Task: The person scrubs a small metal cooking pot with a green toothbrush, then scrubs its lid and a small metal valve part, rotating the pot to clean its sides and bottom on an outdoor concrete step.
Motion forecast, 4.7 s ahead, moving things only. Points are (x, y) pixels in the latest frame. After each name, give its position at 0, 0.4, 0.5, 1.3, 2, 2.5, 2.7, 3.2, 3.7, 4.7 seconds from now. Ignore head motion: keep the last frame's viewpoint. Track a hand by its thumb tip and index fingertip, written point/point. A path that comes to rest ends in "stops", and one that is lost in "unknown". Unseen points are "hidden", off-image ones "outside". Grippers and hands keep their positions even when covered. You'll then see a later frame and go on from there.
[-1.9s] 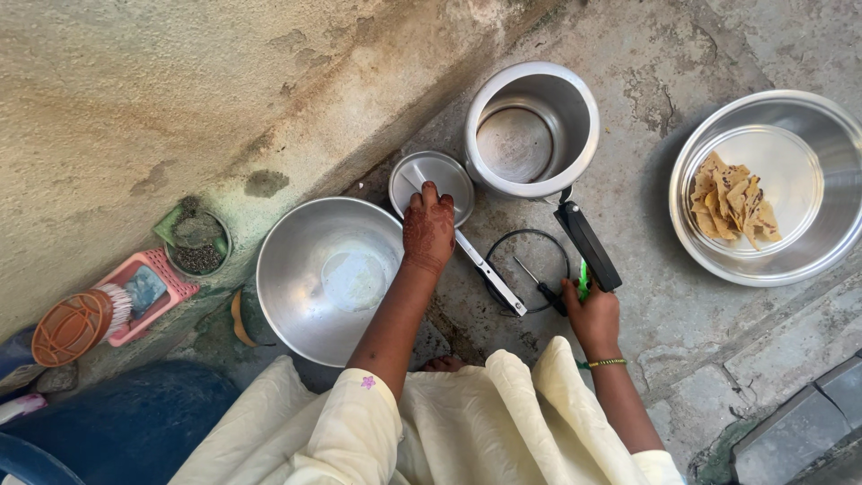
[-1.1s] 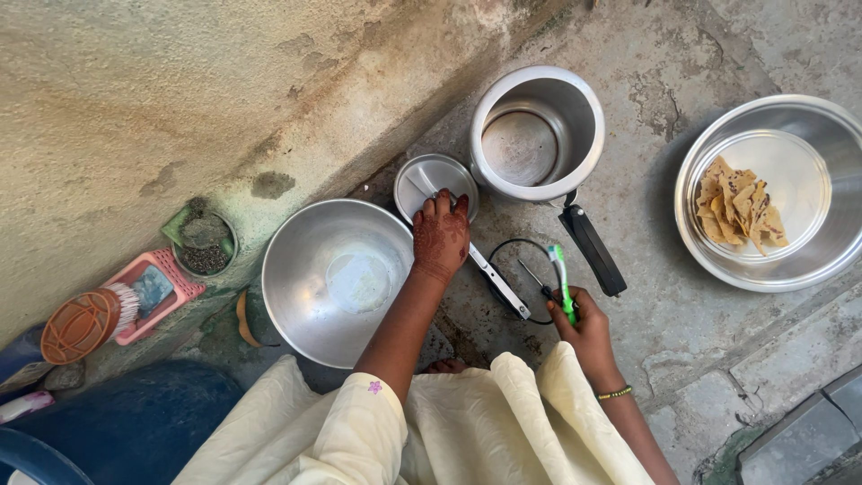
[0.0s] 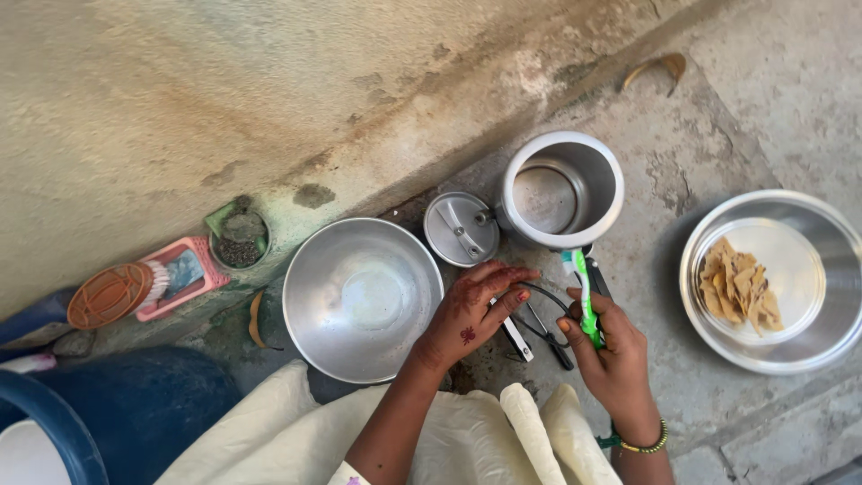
green toothbrush: (585, 296) (521, 283) (496, 293) (494, 285) (489, 288) (498, 290) (482, 296) (490, 297) (495, 292) (505, 288)
black rubber gasket ring: (539, 310) (476, 274) (475, 274) (460, 279) (469, 268) (474, 263) (462, 257) (467, 274) (479, 288) (490, 299)
left hand: (529, 295)/(534, 273) (454, 258)/(464, 251) (452, 260)/(459, 251) (457, 267)/(466, 254) (455, 267)/(462, 255) (461, 273)/(474, 267) (461, 269)/(468, 273) (460, 273)/(476, 264) (459, 274)/(473, 252) (460, 283)/(484, 256)
right hand: (560, 321)/(572, 293) (506, 311)/(527, 267) (489, 322)/(505, 276) (487, 308)/(501, 263) (485, 315)/(495, 270) (491, 314)/(504, 269) (482, 323)/(487, 280) (487, 321)/(494, 280) (490, 317)/(499, 273) (502, 312)/(511, 271)

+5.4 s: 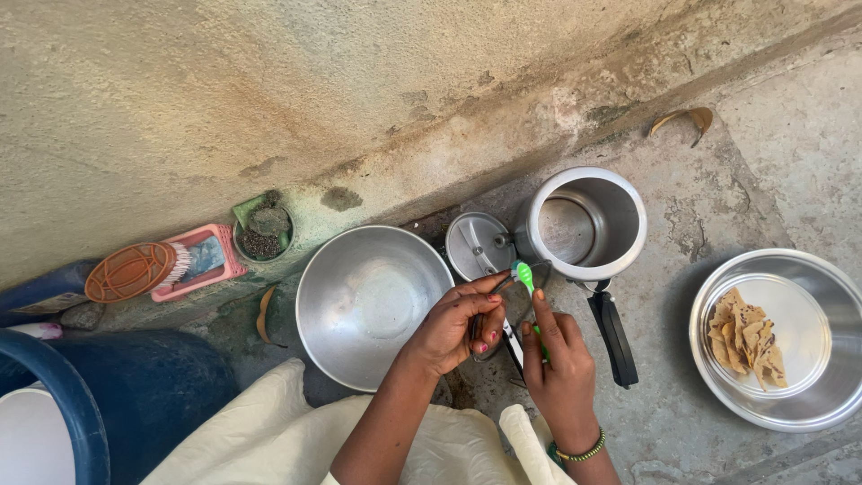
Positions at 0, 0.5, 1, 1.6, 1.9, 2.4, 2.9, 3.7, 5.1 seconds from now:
green toothbrush: (532, 304) (519, 308) (510, 308) (523, 319) (536, 315) (522, 322) (538, 315) (546, 315) (549, 314)
black rubber gasket ring: (512, 310) (516, 310) (516, 308) (538, 328) (529, 318) (526, 313) (530, 309) (522, 312) (513, 322)
left hand: (493, 294)/(517, 273) (491, 301)/(523, 277) (494, 300)/(523, 269) (499, 295)/(521, 281) (499, 292)/(521, 278) (493, 294)/(508, 296) (499, 296)/(518, 285) (497, 308)/(524, 280) (490, 313)/(528, 284)
right hand: (528, 329)/(538, 291) (521, 334)/(526, 298) (511, 340)/(517, 305) (519, 341)/(528, 304) (528, 337)/(543, 298) (518, 345)/(530, 308) (530, 336)/(546, 297) (538, 335)/(555, 296) (537, 336)/(558, 298)

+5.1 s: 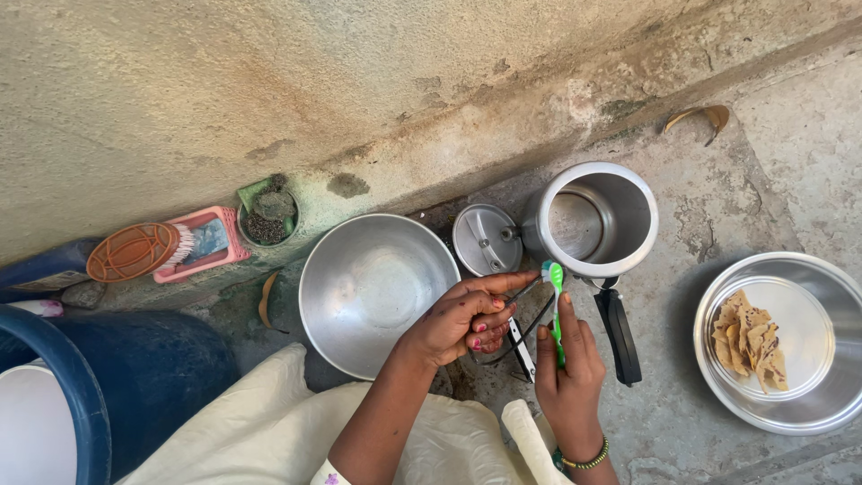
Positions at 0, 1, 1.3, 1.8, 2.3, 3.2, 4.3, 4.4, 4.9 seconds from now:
green toothbrush: (556, 310) (539, 314) (530, 321) (529, 323) (554, 313) (527, 323) (549, 318) stops
right hand: (544, 332)/(566, 294) (531, 338)/(546, 301) (523, 344)/(534, 307) (523, 343)/(534, 307) (542, 334)/(559, 297) (523, 346)/(533, 312) (537, 338)/(556, 301) (532, 339)/(550, 300) (539, 336)/(556, 299)

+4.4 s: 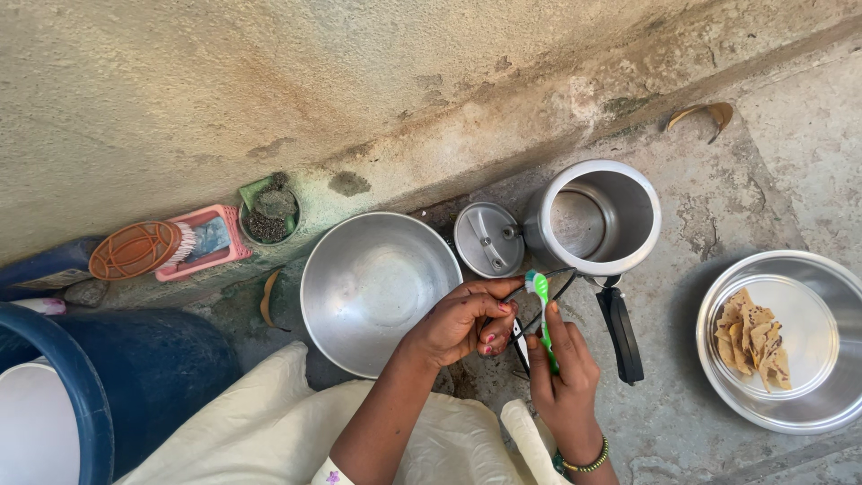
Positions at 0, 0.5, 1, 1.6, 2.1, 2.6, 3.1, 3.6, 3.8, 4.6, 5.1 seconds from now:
green toothbrush: (545, 317) (549, 314) (527, 320) (529, 319) (538, 314) (555, 306) (582, 305) (683, 323) (700, 332) (713, 332) (662, 299)
black rubber gasket ring: (531, 309) (528, 306) (526, 308) (524, 305) (513, 304) (515, 287) (484, 282) (483, 244) (488, 228) (505, 233) (502, 228)
left hand: (503, 305)/(537, 287) (501, 310)/(537, 284) (512, 302)/(535, 286) (508, 295)/(535, 282) (516, 297)/(537, 281) (525, 326)/(546, 310) (490, 291)/(504, 285) (481, 276)/(490, 265) (483, 280)/(498, 266) (515, 293)/(520, 280) (519, 303)/(529, 296)
right hand: (532, 338)/(550, 299) (539, 335)/(556, 298) (524, 343)/(531, 308) (523, 341)/(533, 306) (531, 337)/(545, 296) (543, 328)/(562, 287) (563, 325)/(610, 288) (644, 340)/(696, 317) (658, 347)/(712, 325) (673, 342)/(716, 329) (636, 314)/(646, 308)

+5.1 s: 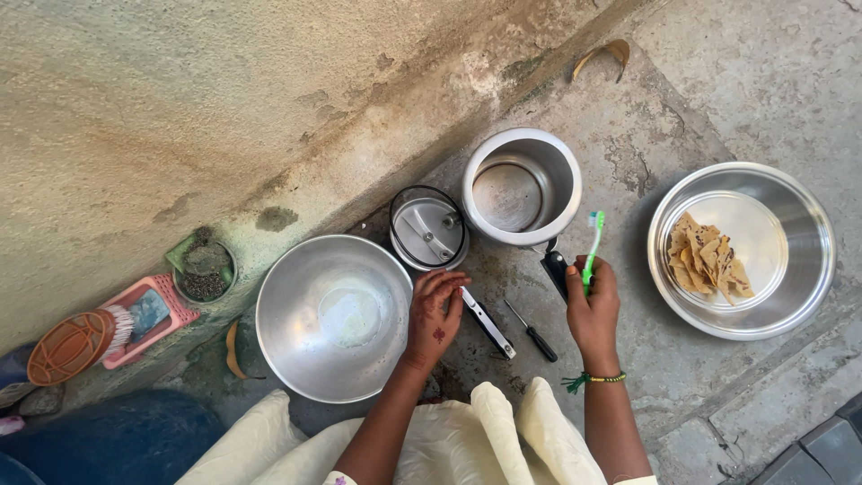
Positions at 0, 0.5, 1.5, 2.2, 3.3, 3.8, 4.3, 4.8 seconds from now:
green toothbrush: (593, 249) (568, 272) (558, 275) (554, 262) (538, 274) (554, 278) (446, 303) (416, 302)
small pressure cooker pot with black handle: (521, 187) (540, 186) (539, 176) (503, 243) (530, 241) (515, 241) (397, 196) (235, 342)
left hand: (459, 290)/(467, 280) (491, 308)/(491, 289) (478, 277)/(469, 265) (463, 285)/(453, 250) (534, 244)/(525, 212) (521, 224)/(505, 224) (286, 170)/(272, 174) outside
right hand: (572, 270)/(581, 261) (536, 286)/(543, 272) (534, 303)/(559, 285) (538, 301)/(559, 263) (527, 299)/(544, 266) (532, 305)/(545, 285) (421, 329)/(433, 322) (402, 333)/(411, 326)

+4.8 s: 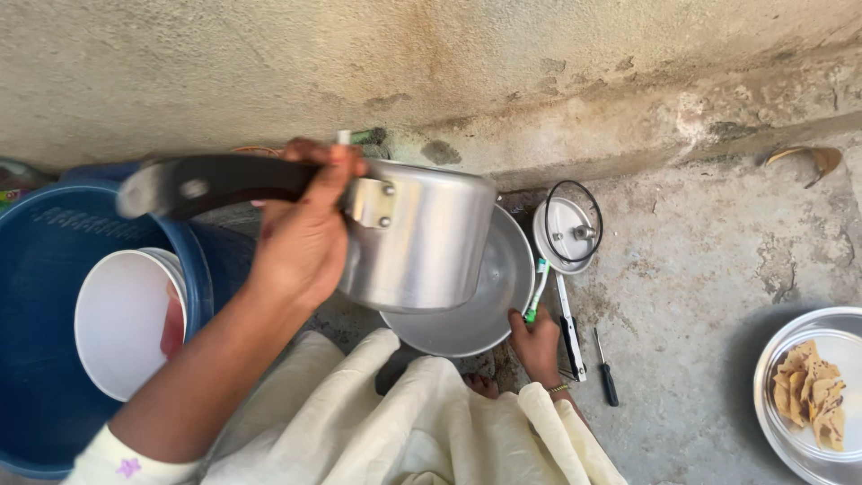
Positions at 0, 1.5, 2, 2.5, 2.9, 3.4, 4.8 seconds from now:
green toothbrush: (537, 291) (697, 335) (697, 347) (598, 281) (563, 223) (624, 228) (535, 240)
black rubber gasket ring: (574, 221) (574, 221) (574, 221) (574, 221) (583, 214) (607, 221) (543, 227)
small pressure cooker pot with black handle: (418, 238) (479, 264) (486, 260) (480, 258) (488, 250) (493, 246) (453, 242)
large empty aluminium bowl: (458, 280) (685, 242) (685, 239) (695, 240) stops
left hand: (342, 154)/(329, 160) (454, 213)/(448, 220) (458, 211)/(452, 220) (451, 212)/(444, 222) (467, 215)/(455, 212) (476, 210)/(467, 203) (435, 229)/(421, 206)
right hand: (513, 311)/(520, 309) (673, 315)/(676, 316) (675, 326)/(682, 329) (578, 286)/(584, 278) (557, 244)/(570, 233) (595, 238)/(603, 230) (522, 272)/(543, 234)

